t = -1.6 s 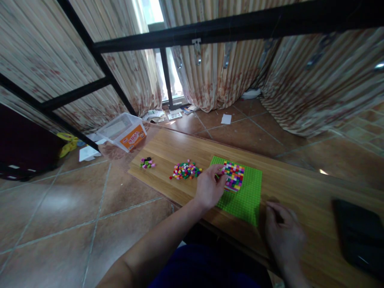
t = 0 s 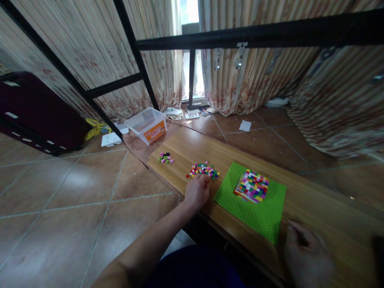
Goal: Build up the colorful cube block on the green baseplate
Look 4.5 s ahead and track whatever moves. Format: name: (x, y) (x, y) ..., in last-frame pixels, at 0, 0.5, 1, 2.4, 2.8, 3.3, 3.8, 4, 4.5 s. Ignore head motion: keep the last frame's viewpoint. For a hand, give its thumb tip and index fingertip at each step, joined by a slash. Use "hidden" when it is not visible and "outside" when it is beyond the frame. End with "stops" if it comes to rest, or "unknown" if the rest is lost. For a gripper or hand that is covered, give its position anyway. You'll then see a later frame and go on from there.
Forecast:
left hand: (207, 184)/(210, 181) (214, 183)/(216, 185) (243, 183)/(248, 184) (245, 181)/(245, 179) (245, 181)/(245, 178) (222, 180)/(225, 180) (210, 175)/(212, 174) (210, 175)/(211, 176) (205, 175)/(209, 175)

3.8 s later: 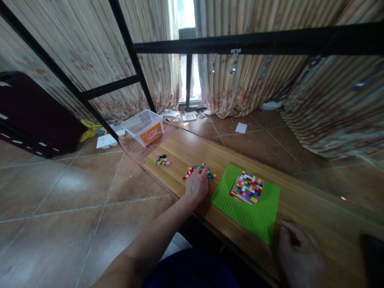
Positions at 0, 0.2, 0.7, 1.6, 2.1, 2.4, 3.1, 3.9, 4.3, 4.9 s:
left hand: (207, 177)/(208, 176) (206, 177)/(208, 178) (202, 178)/(206, 177) (236, 184)/(242, 183) (237, 184)/(241, 184) (237, 185)/(241, 185) (240, 180)/(240, 185) (241, 180)/(240, 184) (241, 179)/(240, 185) (229, 180)/(231, 187)

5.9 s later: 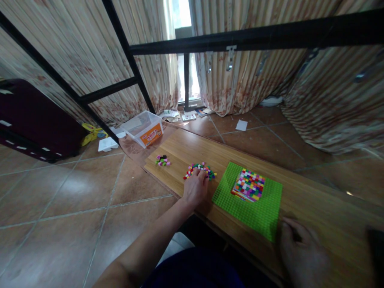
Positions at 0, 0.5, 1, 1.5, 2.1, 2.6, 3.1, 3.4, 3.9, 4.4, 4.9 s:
left hand: (208, 178)/(209, 178) (239, 184)/(244, 186) (242, 187)/(245, 186) (237, 183)/(241, 181) (242, 181)/(241, 178) (242, 182)/(242, 180) (231, 178)/(234, 181) (212, 186)/(214, 186) (200, 182)/(203, 179) (211, 180)/(213, 182) (238, 183)/(240, 185)

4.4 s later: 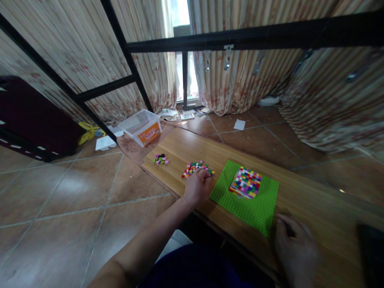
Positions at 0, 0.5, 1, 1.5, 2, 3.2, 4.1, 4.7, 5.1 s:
small purple brick: hidden hidden hidden hidden hidden hidden (223, 190) (252, 205) (263, 201)
left hand: (208, 178)/(211, 180) (235, 181)/(237, 183) (237, 182)/(237, 181) (237, 181)/(237, 181) (235, 177)/(233, 179) (202, 189)/(196, 164) (201, 186)/(196, 164) (199, 183)/(196, 164) (199, 181)/(196, 164)
right hand: (281, 221)/(277, 217) (280, 221)/(277, 217) (281, 221)/(277, 217) (280, 220)/(276, 217) (280, 221)/(277, 217) (205, 179)/(200, 172) (225, 190)/(226, 188) (257, 206)/(255, 203) (265, 202)/(266, 201)

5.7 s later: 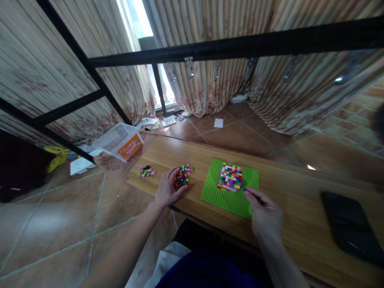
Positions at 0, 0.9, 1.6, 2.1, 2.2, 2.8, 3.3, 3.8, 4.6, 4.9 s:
small purple brick: (245, 190) (242, 186) (237, 185) (238, 182) (237, 183) hidden hidden hidden hidden hidden
left hand: (185, 186)/(180, 170) (232, 209)/(236, 188) (234, 204)/(239, 187) (232, 196)/(238, 182) (232, 196)/(237, 182) (231, 196)/(236, 180) (219, 196)/(225, 183) (213, 197)/(220, 186) (180, 196)/(184, 188) (186, 188)/(189, 189)
right hand: (245, 190)/(246, 188) (241, 188)/(242, 183) (238, 185)/(241, 181) (237, 185)/(240, 181) (237, 184)/(240, 181) (235, 183)/(240, 179) (247, 185)/(247, 186) (236, 179)/(240, 180) (249, 180)/(251, 179) (258, 180)/(257, 178)

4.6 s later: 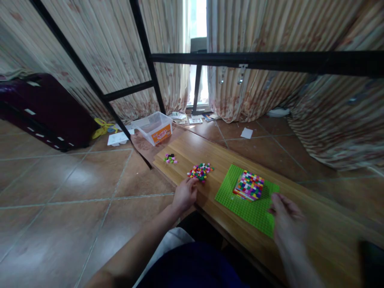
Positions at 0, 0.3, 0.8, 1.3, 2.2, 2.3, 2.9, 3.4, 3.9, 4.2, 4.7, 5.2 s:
small red brick: hidden hidden (234, 189) (255, 194) hidden hidden hidden hidden hidden hidden hidden hidden
left hand: (196, 188)/(201, 182) (203, 183)/(205, 184) (231, 190)/(234, 192) (255, 195)/(255, 194) (253, 197)/(255, 194) (253, 197)/(254, 194) (253, 197)/(254, 194) (252, 195)/(255, 192) (210, 176)/(213, 171) (213, 169)/(213, 169) (214, 175)/(215, 175) (237, 191)/(239, 190)
right hand: (272, 194)/(273, 195) (281, 198)/(280, 197) (291, 218)/(288, 215) (290, 218)/(286, 215) (289, 218)/(285, 215) stops

